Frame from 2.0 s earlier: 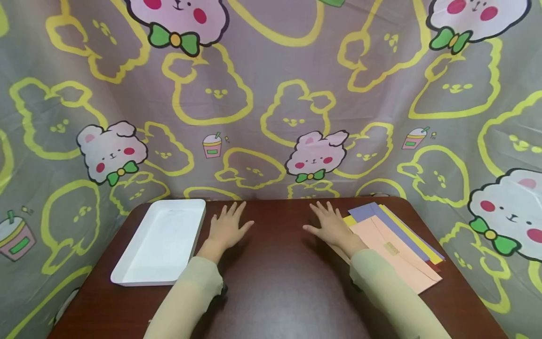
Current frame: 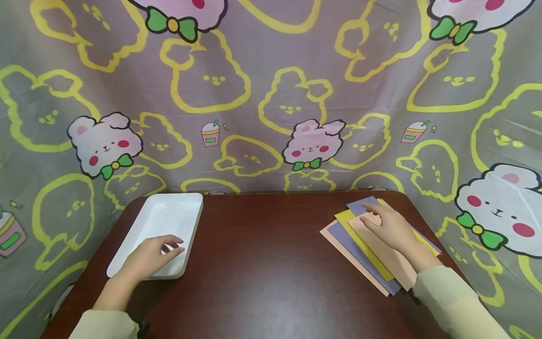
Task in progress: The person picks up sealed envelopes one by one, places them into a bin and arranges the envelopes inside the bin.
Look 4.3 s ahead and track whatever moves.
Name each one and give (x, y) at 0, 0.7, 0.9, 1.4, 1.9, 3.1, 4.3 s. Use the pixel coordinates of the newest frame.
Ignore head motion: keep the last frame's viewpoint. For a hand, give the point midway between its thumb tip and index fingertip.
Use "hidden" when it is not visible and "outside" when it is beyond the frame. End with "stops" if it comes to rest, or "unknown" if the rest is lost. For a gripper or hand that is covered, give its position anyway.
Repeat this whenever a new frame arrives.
white rectangular tray: (159, 234) (159, 234) (159, 234) (158, 222) (161, 223) (183, 237) (219, 238)
left hand: (183, 249) (179, 270) (178, 266) (177, 267) (180, 268) (208, 283) (247, 285)
right hand: (362, 212) (379, 222) (382, 227) (391, 237) (392, 238) (396, 242) (396, 241)

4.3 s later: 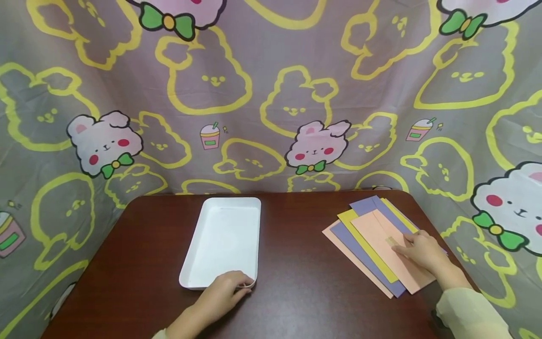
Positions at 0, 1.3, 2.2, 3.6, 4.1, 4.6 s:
white rectangular tray: (223, 241) (257, 239) (269, 238) stops
left hand: (252, 289) (288, 284) (301, 281) (240, 231) stops

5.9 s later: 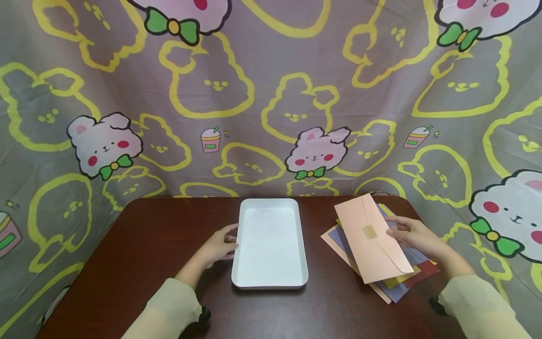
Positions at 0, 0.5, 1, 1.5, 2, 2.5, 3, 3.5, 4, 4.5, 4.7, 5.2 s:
pink envelope with gold seal: (371, 236) (351, 224) (325, 226) (293, 234) (279, 234) (272, 238) (270, 241) stops
right hand: (386, 226) (366, 214) (339, 215) (307, 222) (293, 223) (285, 229) (281, 232) (278, 239) (279, 247) (281, 249) (282, 249) (275, 234)

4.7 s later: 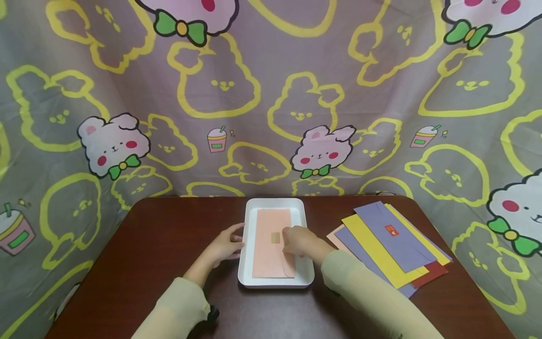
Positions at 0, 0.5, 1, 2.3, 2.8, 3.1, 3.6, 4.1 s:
right hand: (287, 249) (281, 234) (283, 232) (342, 216) (372, 213) (388, 216) (402, 228) (406, 238)

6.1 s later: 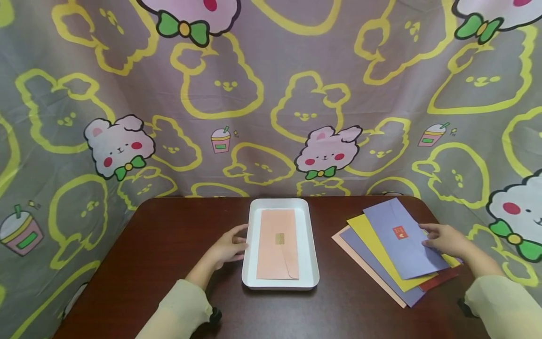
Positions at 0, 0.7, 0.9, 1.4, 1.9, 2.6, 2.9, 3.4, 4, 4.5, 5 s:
purple envelope with red seal: (401, 236) (396, 238) (394, 236) (390, 232) (382, 222) (358, 219) (347, 222) (322, 227) (295, 236) (284, 238) (281, 241)
right hand: (424, 236) (415, 236) (413, 234) (408, 229) (402, 220) (378, 217) (367, 220) (341, 224) (312, 230) (300, 233) (295, 234)

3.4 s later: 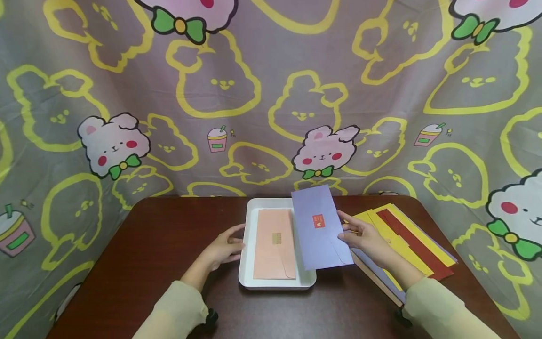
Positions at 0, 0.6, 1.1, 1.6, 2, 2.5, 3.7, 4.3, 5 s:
purple envelope with red seal: (319, 227) (292, 236) (281, 237) (278, 241) stops
right hand: (338, 223) (309, 230) (298, 232) (292, 234) (287, 240) (286, 249) (286, 254) (286, 255) (286, 242)

